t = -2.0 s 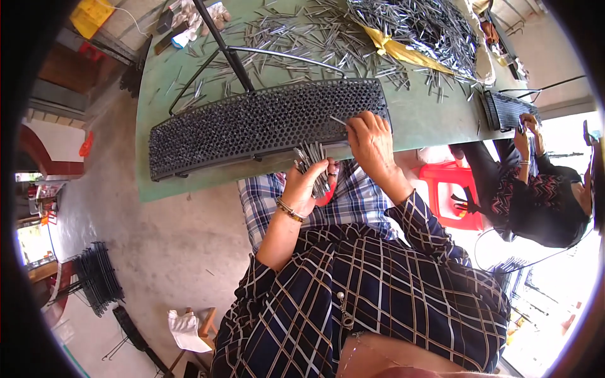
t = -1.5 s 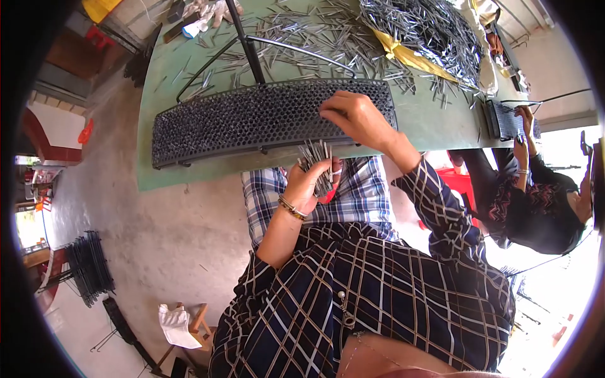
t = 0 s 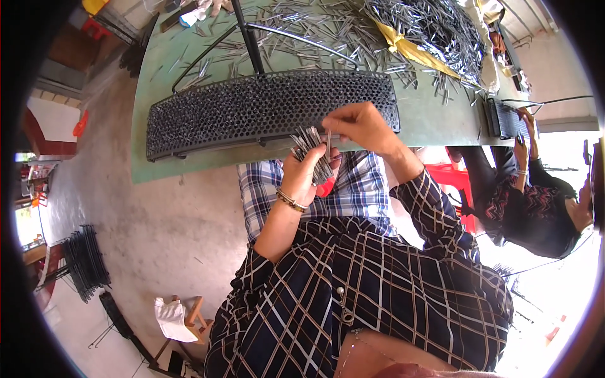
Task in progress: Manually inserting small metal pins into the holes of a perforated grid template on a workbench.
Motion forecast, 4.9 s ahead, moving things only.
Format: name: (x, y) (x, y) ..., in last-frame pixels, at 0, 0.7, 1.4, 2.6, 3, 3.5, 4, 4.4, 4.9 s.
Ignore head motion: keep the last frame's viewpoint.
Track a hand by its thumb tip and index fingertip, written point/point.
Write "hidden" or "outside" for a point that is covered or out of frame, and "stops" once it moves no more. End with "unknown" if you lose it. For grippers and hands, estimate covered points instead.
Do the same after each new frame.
right hand: (326, 124)/(325, 123) (312, 110)/(310, 102) (326, 92)/(326, 85) (329, 107)/(330, 102) (330, 96)/(332, 88) (322, 107)/(325, 101) (332, 109)/(333, 101) (340, 99)/(340, 95) (334, 105)/(336, 99)

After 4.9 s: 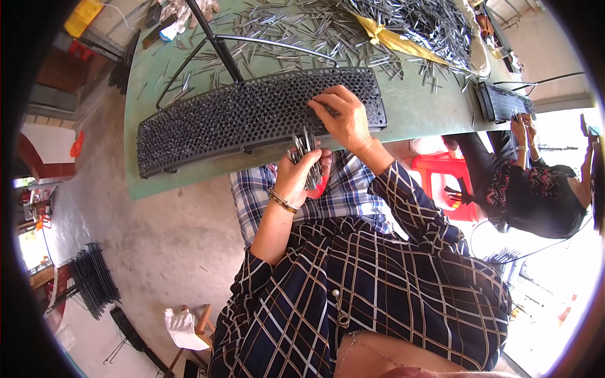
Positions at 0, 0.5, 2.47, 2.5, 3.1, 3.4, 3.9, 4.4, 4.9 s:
bundle of metal pins: (306, 156) (310, 158) (319, 157) (318, 158) (317, 160) (326, 154) (322, 154) (325, 154) (327, 149)
single metal pin: hidden hidden (323, 127) (321, 128) (321, 129) (333, 119) hidden hidden hidden
left hand: (317, 150)/(317, 146) (322, 152)/(322, 143) (330, 156)/(327, 148) (330, 156)/(327, 149) (330, 159)/(327, 152) (338, 154)/(337, 148) (334, 151)/(336, 144) (337, 150)/(337, 142) (339, 142)/(342, 137)
right hand: (315, 106)/(317, 99) (311, 128)/(313, 125) (327, 103)/(325, 96) (327, 103)/(325, 96) (331, 108)/(330, 99) (337, 108)/(336, 103) (333, 102)/(332, 92) (333, 126)/(333, 126) (343, 91)/(345, 80)

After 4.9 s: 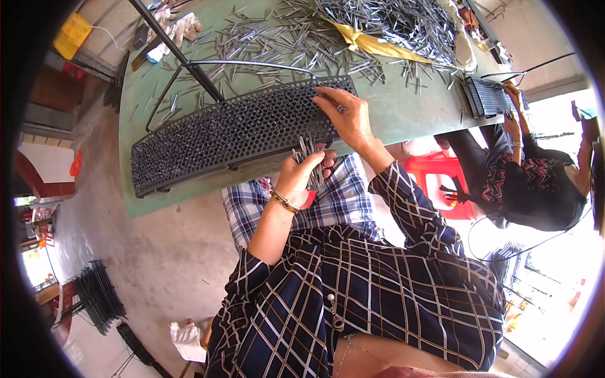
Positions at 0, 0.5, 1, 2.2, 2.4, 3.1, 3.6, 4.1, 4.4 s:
right hand: (319, 102)/(320, 91) (315, 110)/(315, 99) (316, 142)/(318, 146) (321, 112)/(321, 105) (321, 112)/(320, 104) (326, 123)/(325, 125) (333, 96)/(335, 88) (329, 107)/(329, 98) (326, 110)/(325, 102)

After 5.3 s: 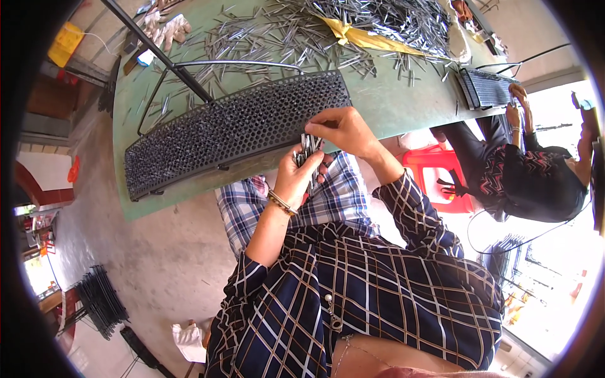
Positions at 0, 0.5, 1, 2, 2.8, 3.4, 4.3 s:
single metal pin: hidden (322, 112) (322, 145) hidden hidden hidden hidden
single metal pin: hidden hidden hidden hidden (325, 148) (328, 102) hidden
right hand: (312, 126)/(313, 123) (332, 94)/(330, 92) (320, 128)/(318, 126) (334, 169)/(326, 158) (326, 129)/(324, 127) (333, 94)/(333, 87) (326, 109)/(325, 102)

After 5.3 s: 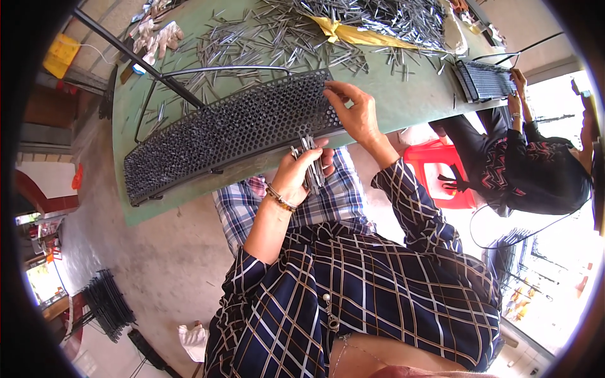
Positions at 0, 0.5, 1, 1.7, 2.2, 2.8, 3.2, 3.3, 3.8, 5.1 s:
bundle of metal pins: (311, 163) (305, 162) (304, 169) (288, 177) (287, 176) (287, 178) (290, 178) (289, 178) (287, 179) (294, 179)
left hand: (318, 149)/(326, 143) (313, 149)/(318, 139) (317, 164)/(323, 153) (299, 165)/(305, 154) (298, 165)/(305, 154) (299, 166)/(305, 157) (301, 167)/(308, 158) (300, 167)/(308, 159) (298, 167)/(307, 158) (306, 168)/(314, 156)
right hand: (330, 94)/(330, 84) (321, 121)/(322, 118) (312, 135)/(310, 139) (279, 105)/(277, 99) (282, 108)/(279, 102) (279, 117)/(276, 110) (280, 119)/(276, 112) (280, 120)/(277, 113) (285, 119)/(286, 113) (293, 105)/(292, 96)

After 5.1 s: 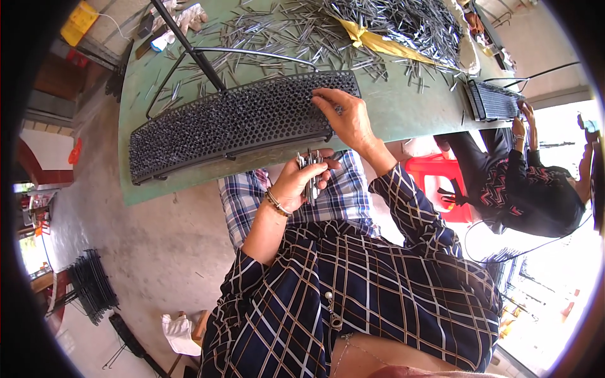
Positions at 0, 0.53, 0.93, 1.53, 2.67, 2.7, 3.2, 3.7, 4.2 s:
bundle of metal pins: (310, 174) (311, 175) (311, 175) (307, 147) (307, 157) (306, 157) (319, 169) (324, 167) (317, 170)
left hand: (324, 163)/(332, 153) (323, 164)/(333, 154) (323, 165)/(333, 155) (327, 141)/(315, 117) (326, 152)/(318, 140) (324, 151)/(317, 140) (331, 160)/(334, 154) (340, 159)/(341, 156) (326, 151)/(331, 154)
right hand: (319, 101)/(319, 92) (314, 114)/(309, 102) (313, 114)/(307, 102) (333, 132)/(315, 131) (337, 136)/(319, 132) (337, 137)/(318, 133) (326, 143)/(321, 151) (338, 141)/(333, 143) (344, 125)/(337, 125)

